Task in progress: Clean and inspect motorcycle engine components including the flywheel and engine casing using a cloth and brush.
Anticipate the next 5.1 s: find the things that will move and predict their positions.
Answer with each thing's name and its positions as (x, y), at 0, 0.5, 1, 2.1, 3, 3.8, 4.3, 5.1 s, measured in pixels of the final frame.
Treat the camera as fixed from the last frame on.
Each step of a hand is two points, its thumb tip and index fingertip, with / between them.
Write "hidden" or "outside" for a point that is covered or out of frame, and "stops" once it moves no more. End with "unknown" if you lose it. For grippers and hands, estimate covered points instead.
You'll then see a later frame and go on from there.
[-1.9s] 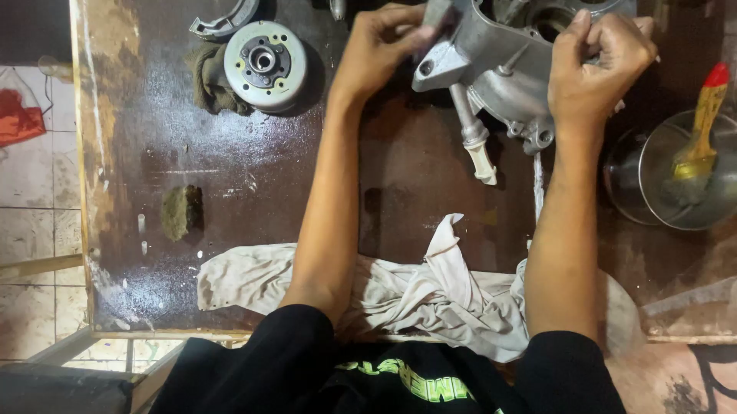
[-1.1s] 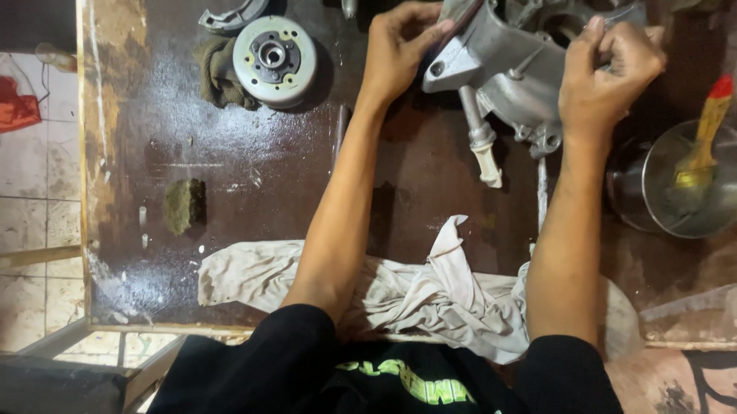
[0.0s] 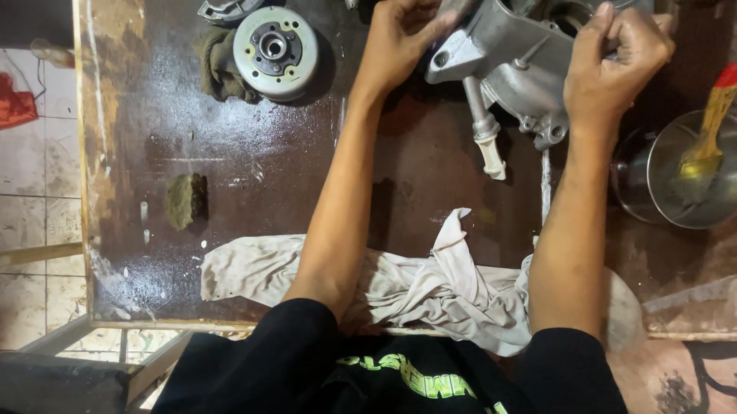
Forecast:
folded gray sandpaper: (454, 10) (433, 14) (431, 11) outside outside (456, 14) (411, 7) (430, 27)
left hand: (452, 16)/(453, 2) (431, 10)/outside (423, 3)/outside (450, 6)/outside outside (451, 21)/outside outside/(412, 3) (434, 3)/(439, 23)
right hand: (605, 16)/(607, 58) (601, 14)/(608, 50) (605, 8)/(609, 50) (602, 22)/(605, 57) (598, 18)/(599, 53) (595, 30)/(597, 55) (596, 24)/(597, 53) (590, 13)/(595, 54)

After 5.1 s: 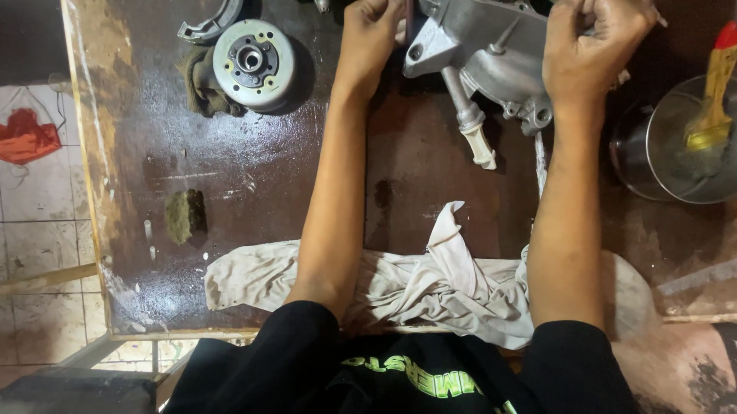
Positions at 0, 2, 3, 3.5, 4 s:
folded gray sandpaper: (405, 21) (422, 12) hidden hidden hidden
left hand: outside/(414, 15) (413, 3)/outside unknown

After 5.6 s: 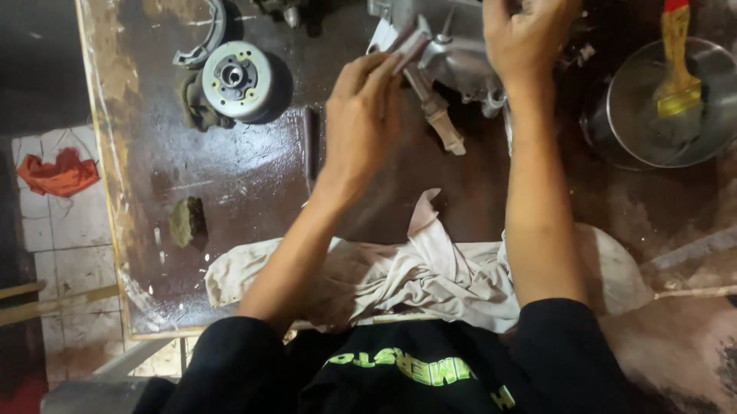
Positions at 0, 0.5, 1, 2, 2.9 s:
folded gray sandpaper: (410, 46) (445, 36) (445, 31) (424, 21) (438, 43)
left hand: (392, 83)/(395, 50) (419, 79)/(427, 39) (412, 77)/(432, 31) (407, 53)/(418, 26) (431, 37)/(414, 25)

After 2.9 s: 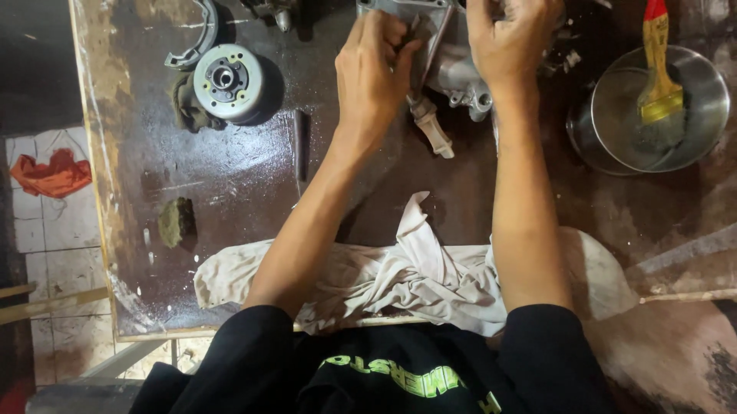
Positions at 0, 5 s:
folded gray sandpaper: (421, 48) (393, 62)
left hand: (415, 42)/(397, 31) (403, 67)/(384, 56)

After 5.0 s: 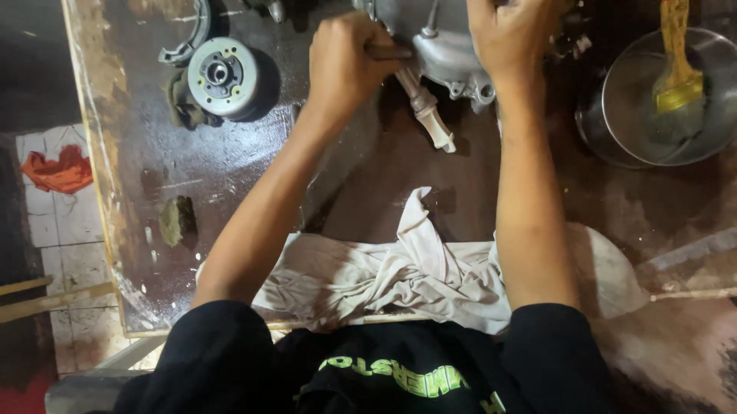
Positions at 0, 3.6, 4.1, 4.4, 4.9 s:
folded gray sandpaper: (390, 53) (411, 43) (406, 33) (328, 15) (361, 12)
left hand: (401, 57)/(381, 47) (418, 58)/(408, 74) (412, 47)/(394, 49) (327, 11)/(332, 14) (361, 20)/outside

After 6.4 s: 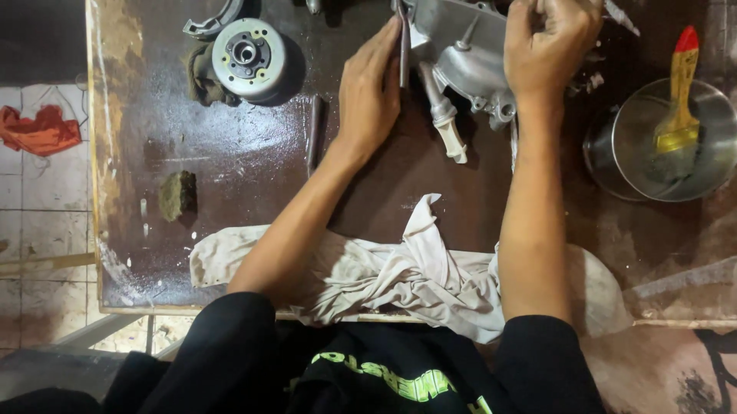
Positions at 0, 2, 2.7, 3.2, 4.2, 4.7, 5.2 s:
silver engine casing: (479, 43) (469, 52) (464, 58) (454, 57) (458, 63) stops
folded gray sandpaper: (403, 44) (420, 50) (405, 29) hidden hidden hidden hidden
left hand: (397, 62)/(396, 21) (425, 69)/(403, 17) (419, 40)/(414, 18) (699, 131)/(704, 128) (655, 172)/(675, 161) (722, 172)/outside (704, 150)/(728, 138)
right hand: outside/(535, 25) (516, 1)/(525, 34) (515, 13)/(524, 39) (491, 11)/(501, 43) (505, 23)/(505, 45) (496, 25)/(503, 53) (495, 23)/(511, 60)

